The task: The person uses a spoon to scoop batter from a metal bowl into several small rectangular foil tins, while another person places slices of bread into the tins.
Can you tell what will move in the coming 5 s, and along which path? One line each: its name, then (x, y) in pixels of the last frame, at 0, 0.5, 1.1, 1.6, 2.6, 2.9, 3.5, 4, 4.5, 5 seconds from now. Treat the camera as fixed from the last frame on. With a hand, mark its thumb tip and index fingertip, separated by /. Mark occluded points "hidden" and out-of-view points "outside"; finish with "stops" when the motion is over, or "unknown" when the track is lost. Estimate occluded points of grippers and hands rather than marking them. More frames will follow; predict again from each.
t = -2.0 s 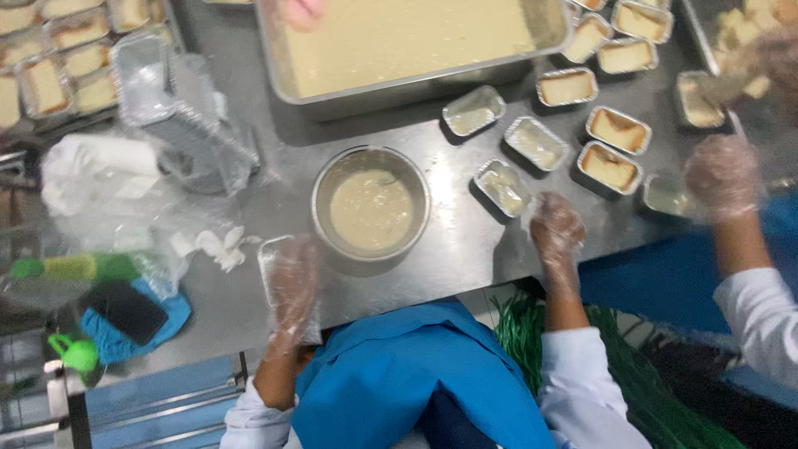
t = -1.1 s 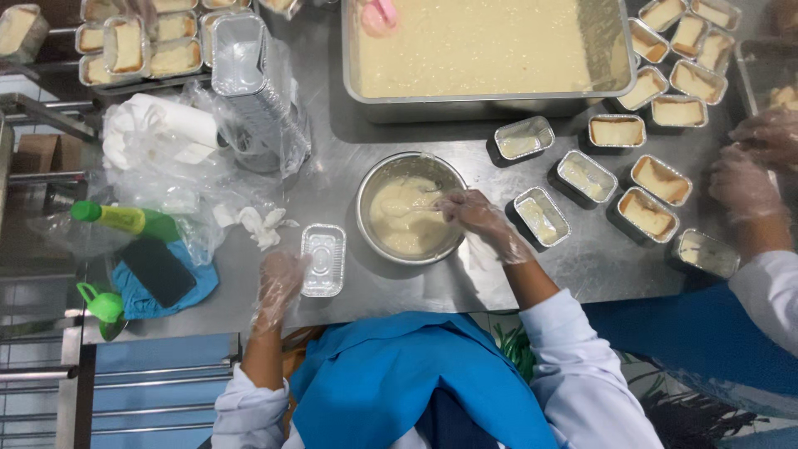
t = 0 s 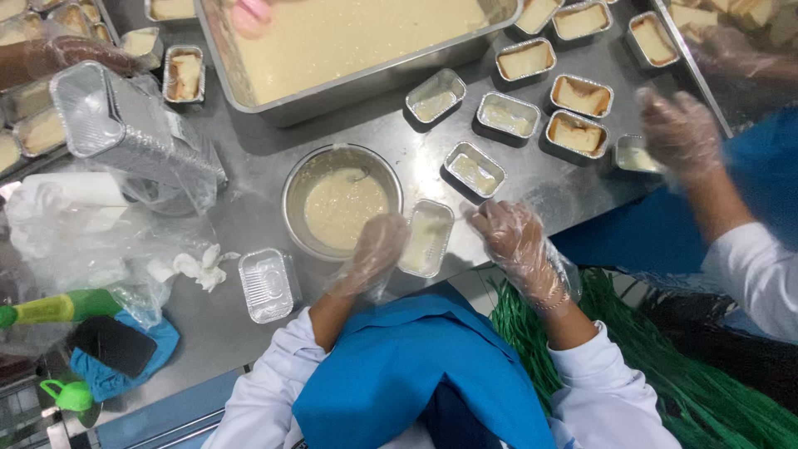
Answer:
metal spoon: (459, 215) hidden hidden (339, 198) (358, 217) (402, 212) hidden hidden hidden (338, 202)
small rectangular foil tin: (425, 238) (458, 205) (475, 199) (475, 199) (475, 199) (475, 199) (475, 199) (515, 160) (509, 164) (509, 164)
small rectangular foil tin: (266, 284) (266, 284) (266, 282) (274, 284) (345, 233) (382, 242) (433, 262) (480, 184) stops
left hand: (399, 232)/(401, 227) (424, 249)/(417, 244) (248, 295)/(238, 299) (251, 296)/(244, 302) (320, 237)/(319, 236) (359, 238)/(359, 238) (420, 257)/(415, 255) (392, 255)/(392, 243) (241, 295)/(232, 300) (248, 291)/(241, 295)
right hand: (478, 211)/(465, 216) (488, 217)/(483, 192) (361, 178)/(352, 165) (365, 188)/(371, 194) (389, 222)/(379, 211) (426, 212)/(416, 213) (468, 244)/(463, 240) (514, 191)/(514, 191) (360, 186)/(354, 171) (353, 190)/(355, 200)

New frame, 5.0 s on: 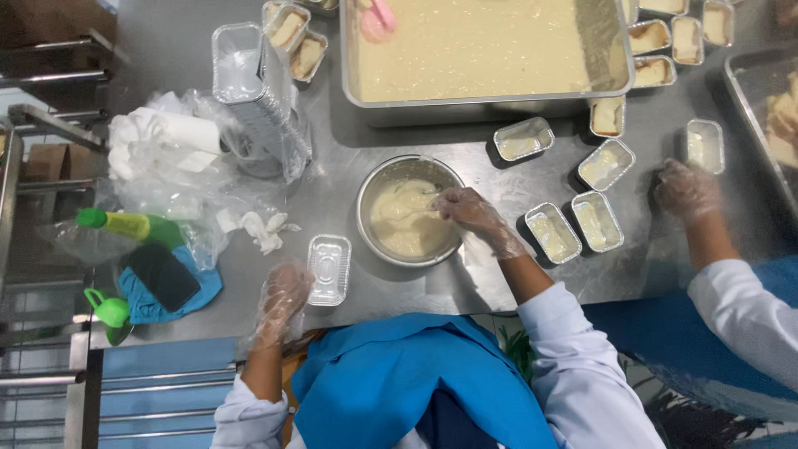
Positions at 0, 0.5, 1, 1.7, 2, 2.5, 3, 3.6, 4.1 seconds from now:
metal spoon: (421, 210) (449, 226) (489, 242) (451, 218) (439, 210) (423, 200) (431, 214) (493, 225) hidden
small rectangular foil tin: (552, 233) (552, 233) (552, 233) (588, 212) (597, 191) stops
small rectangular foil tin: (327, 269) (416, 241) (469, 249) (553, 238) (560, 219) (572, 215) stops
small rectangular foil tin: hidden (328, 267) (328, 267) (328, 267) (328, 267) (330, 271) (358, 249) (451, 251) (497, 288)
left hand: (308, 270)/(299, 272) (393, 241)/(390, 239) (435, 241)/(430, 241) (489, 272)/(480, 269) (359, 252)/(358, 241) (310, 277)/(301, 279) (342, 259)/(335, 259) (430, 243)/(422, 243) (477, 279)/(471, 277)
right hand: (440, 203)/(437, 213) (480, 227)/(476, 218) (511, 233)/(502, 235) (572, 250)/(573, 232) (566, 215)/(563, 214) (426, 204)/(425, 202) (462, 207)/(457, 209) (518, 226)/(514, 225) (548, 272)/(539, 260)

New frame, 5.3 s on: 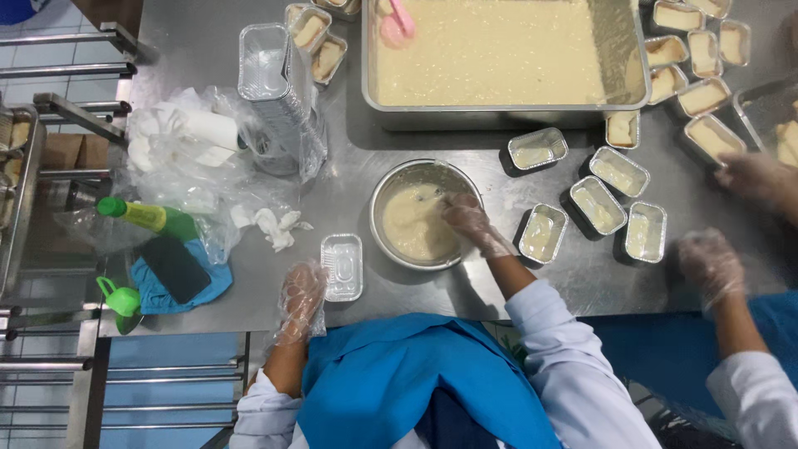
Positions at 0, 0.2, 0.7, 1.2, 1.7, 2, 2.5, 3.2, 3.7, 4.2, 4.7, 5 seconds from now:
metal spoon: (439, 202) (435, 210) (446, 223) (475, 243) (515, 256) (490, 240) (459, 221) (428, 201) (446, 211) (465, 238) (493, 255) (516, 246)
small rectangular foil tin: (340, 267) (341, 267) (380, 245) (437, 255) (481, 268) (497, 279) (544, 240) stops
small rectangular foil tin: hidden hidden hidden (352, 262) (352, 262) (352, 262) (352, 262) (344, 261) (345, 254) (433, 243) (463, 249) (480, 288)
left hand: (324, 271)/(314, 270) (323, 270)/(315, 270) (361, 243)/(352, 244) (419, 244)/(415, 245) (462, 252)/(455, 259) (482, 277)/(479, 275) (445, 262)/(448, 257) (329, 269)/(320, 271) (326, 263)/(319, 264) (405, 244)/(403, 241) (432, 250)/(435, 244) (455, 275)/(459, 266)
right hand: (444, 203)/(442, 202) (451, 208)/(452, 211) (481, 219)/(474, 219) (499, 232)/(501, 230) (538, 250)/(528, 241) (551, 281)/(546, 270) (601, 257)/(604, 244) (439, 205)/(437, 207) (477, 208)/(472, 209) (497, 238)/(497, 236) (520, 246)/(510, 251) (545, 271)/(538, 267)

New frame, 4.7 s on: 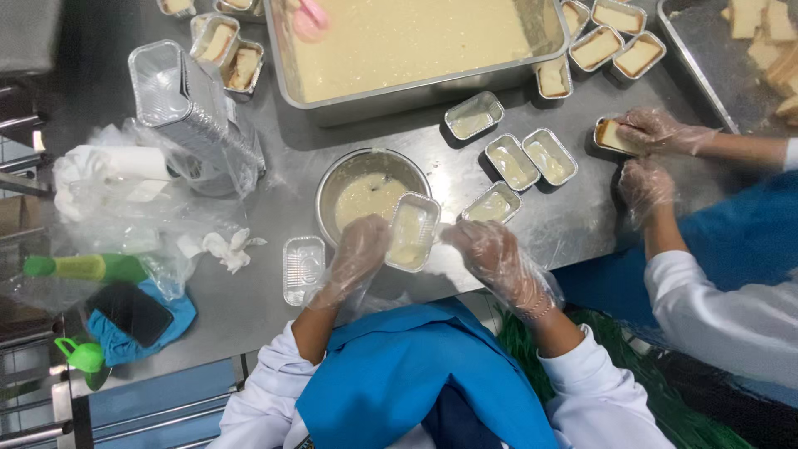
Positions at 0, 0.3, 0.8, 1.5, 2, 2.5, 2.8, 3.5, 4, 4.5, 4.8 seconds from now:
metal spoon: (431, 234) (460, 219) (494, 201) (369, 186) (368, 201) (383, 223) (407, 207) (438, 193) (455, 185) (373, 178) (373, 200)
small rectangular foil tin: (491, 206) (491, 206) (527, 193) (494, 185) stops
small rectangular foil tin: (411, 232) (445, 265) (478, 213) (463, 199) (463, 199) (463, 199) (463, 199) (463, 199) (477, 171) (460, 179) (460, 179)
small rectangular foil tin: (303, 271) (303, 271) (303, 271) (307, 262) (291, 258) (363, 228) (385, 225) (449, 240) (459, 213) stops
left hand: (382, 238)/(384, 232) (418, 257)/(421, 247) (436, 261)/(433, 254) (292, 272)/(280, 273) (277, 276)/(271, 287) (342, 234)/(339, 234) (362, 226)/(360, 230) (438, 251)/(432, 252) (304, 259)/(304, 254) (284, 268)/(274, 270) (284, 268)/(276, 271)
right hand: (455, 220)/(448, 227) (490, 239)/(481, 238) (520, 208)/(515, 195) (375, 184)/(375, 193) (396, 188)/(394, 191) (410, 214)/(401, 214) (429, 202)/(414, 207) (481, 236)/(477, 218) (488, 188)/(485, 186) (385, 190)/(384, 189) (390, 192)/(388, 190)

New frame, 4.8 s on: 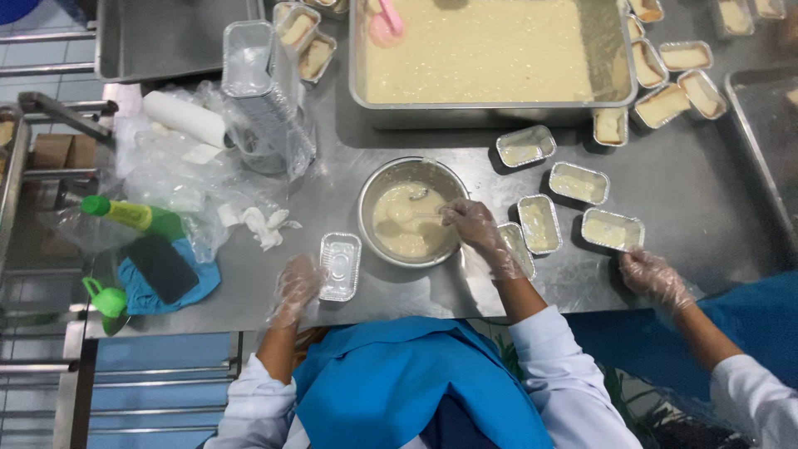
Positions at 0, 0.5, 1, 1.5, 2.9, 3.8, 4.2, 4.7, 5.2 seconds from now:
metal spoon: (426, 217) (436, 239) (469, 235) (493, 259) (432, 202) (432, 242) (479, 234) (517, 236) (544, 238)
small rectangular foil tin: (338, 266) (403, 246) (440, 243) (462, 257) (524, 243) (524, 243) (524, 243) (524, 243) (570, 231)
small rectangular foil tin: hidden (342, 268) (342, 268) (342, 268) (335, 268) (403, 243) (444, 251) (466, 296) (525, 243)
left hand: (322, 266)/(313, 266) (381, 241)/(376, 243) (422, 234)/(418, 235) (434, 251)/(441, 247) (317, 273)/(309, 274) (382, 243)/(378, 241) (423, 243)/(421, 243) (460, 286)/(455, 281) (466, 283)/(466, 275)
right hand: (446, 212)/(443, 210) (463, 240)/(457, 235) (497, 237)/(488, 237) (511, 256)/(499, 255) (438, 203)/(435, 199) (462, 235)/(452, 234) (512, 242)/(500, 232) (529, 286)/(520, 274) (568, 250)/(562, 242)

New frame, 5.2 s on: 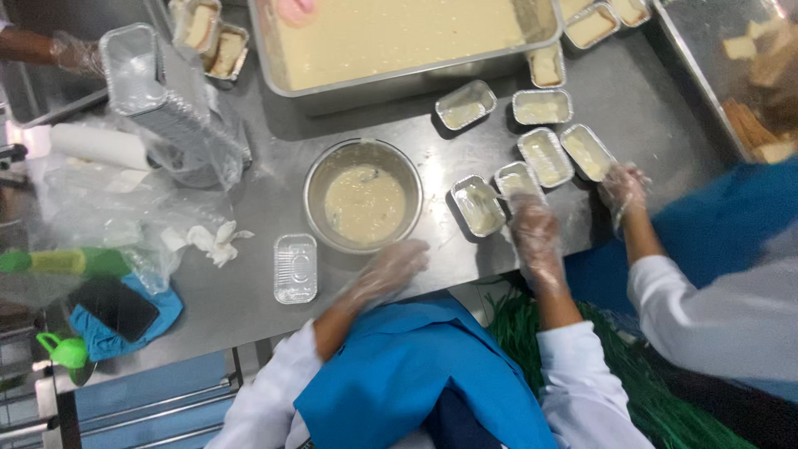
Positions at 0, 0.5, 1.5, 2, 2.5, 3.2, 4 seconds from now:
metal spoon: (495, 197) (362, 177) (358, 214) (389, 233) (435, 208) (479, 185) (364, 209)
small rectangular foil tin: (478, 206) (472, 205) (472, 205) (472, 205) (472, 205) (511, 163) (509, 164)
small rectangular foil tin: (294, 268) (299, 269) (349, 228) (374, 229) (426, 249) (485, 212) (480, 204)
left hand: (421, 261)/(422, 252) (281, 282)/(271, 279) (326, 238)/(321, 239) (350, 226)/(350, 229) (402, 249)/(401, 248) (338, 250)/(339, 245) (281, 269)/(271, 275)
right hand: (520, 204)/(513, 198) (378, 166)/(365, 156) (387, 219)/(377, 211) (424, 218)/(402, 220) (458, 251)/(447, 246) (509, 188)/(505, 182) (381, 200)/(379, 201)

